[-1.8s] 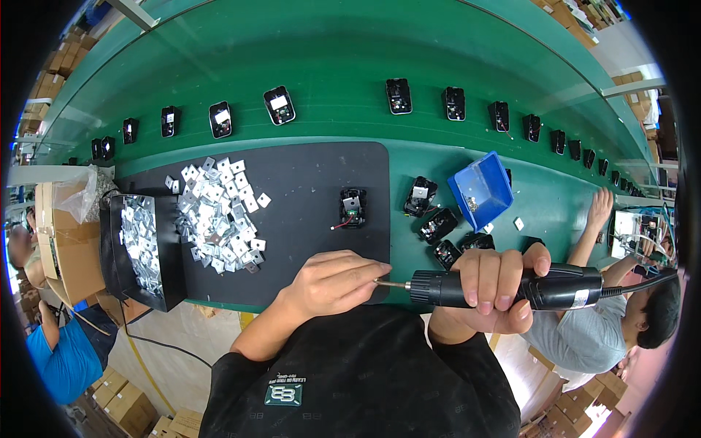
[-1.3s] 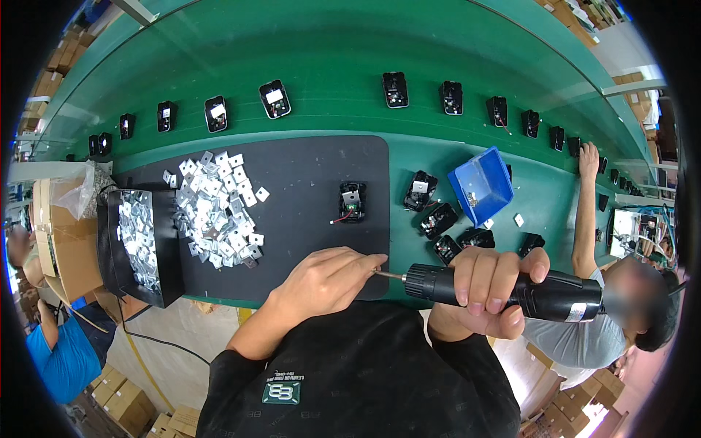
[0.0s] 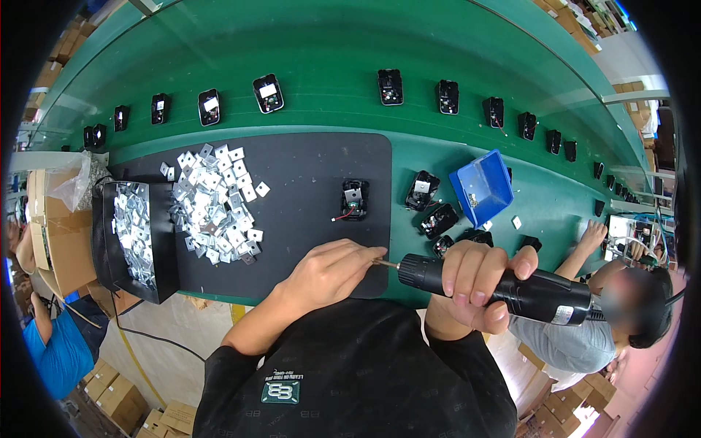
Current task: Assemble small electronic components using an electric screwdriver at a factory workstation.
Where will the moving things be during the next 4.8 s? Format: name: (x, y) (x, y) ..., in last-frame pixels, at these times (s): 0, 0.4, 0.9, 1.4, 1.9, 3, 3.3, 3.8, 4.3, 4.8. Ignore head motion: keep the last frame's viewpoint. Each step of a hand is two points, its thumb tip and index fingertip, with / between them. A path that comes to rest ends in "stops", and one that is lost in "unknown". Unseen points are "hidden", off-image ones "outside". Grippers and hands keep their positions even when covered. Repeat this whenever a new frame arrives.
black electric screwdriver: (495, 286) (462, 237) (446, 211) (449, 210) (452, 208) (531, 207) (548, 234) (546, 252) (545, 255) (545, 259)
black plastic housing with circuit board: (354, 199) (354, 199) (355, 205) (357, 204) (361, 201) (298, 97) stops
black plastic housing with circuit board: (390, 87) (390, 87) (390, 87) (390, 87) (390, 87) (386, 161) (338, 223) stops
small square metal plate: hidden hidden hidden hidden hidden hidden hidden hidden (254, 198) (301, 214)
left hand: (366, 268)/(379, 250) (354, 233)/(350, 171) (365, 227)/(356, 177) (367, 225)/(356, 176) (368, 223)/(358, 176) (356, 187)/(373, 135) (319, 255)/(322, 200) (245, 200)/(246, 180) (258, 207)/(248, 198) (299, 220)/(298, 212)
right hand: (499, 319)/(526, 270) (424, 233)/(459, 201) (401, 202)/(433, 176) (406, 200)/(434, 175) (402, 204)/(429, 184) (513, 188)/(533, 181) (543, 215)/(562, 209) (550, 243)/(573, 232) (547, 245)/(568, 232) (549, 252)/(570, 237)

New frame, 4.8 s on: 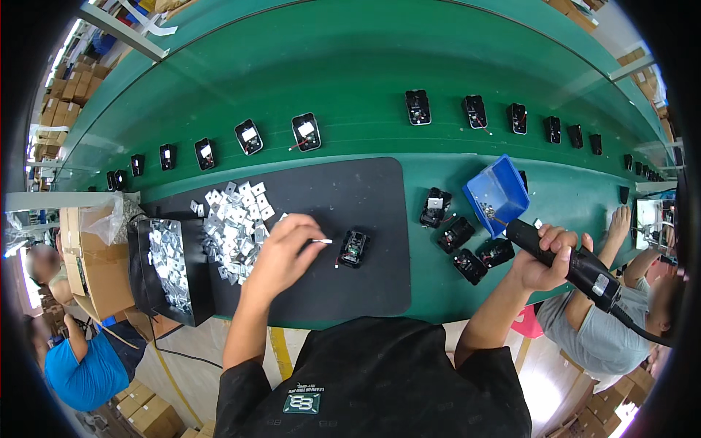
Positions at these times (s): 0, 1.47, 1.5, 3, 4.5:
black electric screwdriver: (562, 261) (489, 307) (490, 307) (442, 254) (558, 232)
black plastic housing with circuit board: (353, 247) (353, 247) (353, 247) (361, 248) (310, 130)
black plastic housing with circuit board: (417, 107) (417, 107) (417, 107) (417, 107) (396, 138)
small square metal plate: (321, 241) (358, 242) (358, 242) (362, 243) (311, 126)
left hand: (320, 246)/(318, 239) (384, 286)/(381, 271) (384, 287)/(381, 272) (368, 267)/(366, 222) (392, 160)/(395, 116)
right hand: (566, 253)/(587, 234) (486, 333)/(518, 286) (488, 333)/(520, 287) (394, 250)/(422, 229) (548, 216)/(569, 204)

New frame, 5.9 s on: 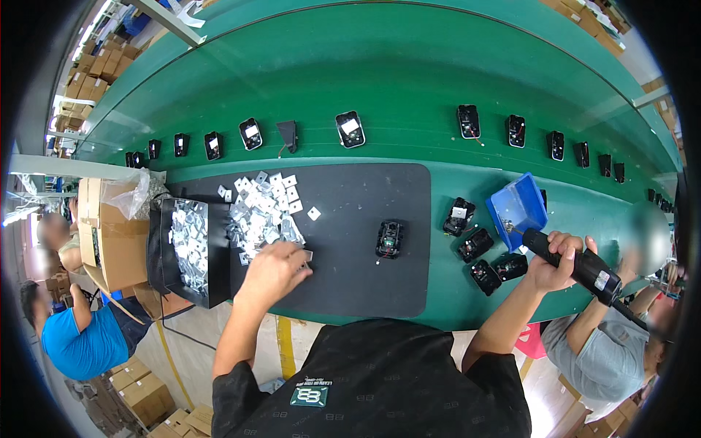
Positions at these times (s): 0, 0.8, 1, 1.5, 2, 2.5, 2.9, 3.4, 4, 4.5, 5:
black electric screwdriver: (572, 263) (569, 266) (569, 266) (573, 281) (552, 291) (557, 301) (568, 234) (565, 226) (591, 290) (581, 291) (570, 314)
small square metal plate: (307, 256) (315, 269) (348, 252) (393, 233) hidden hidden hidden hidden hidden hidden hidden
left hand: (304, 273)/(304, 258) (311, 274)/(311, 268) (347, 260)/(348, 251) (391, 237)/(389, 230) (395, 254)/(400, 232) (397, 254)/(399, 234) (387, 237)/(389, 216) (396, 239)/(390, 227) (465, 250)/(468, 222) (452, 233)/(455, 224) (434, 261)/(441, 254)
right hand: (569, 251)/(590, 237) (568, 256)/(589, 240) (566, 257)/(587, 241) (568, 271)/(594, 258) (557, 306)/(579, 275) (562, 310)/(591, 282) (554, 217)/(573, 208) (551, 209)/(568, 199) (594, 291)/(619, 269) (583, 299)/(609, 270) (577, 343)/(604, 307)

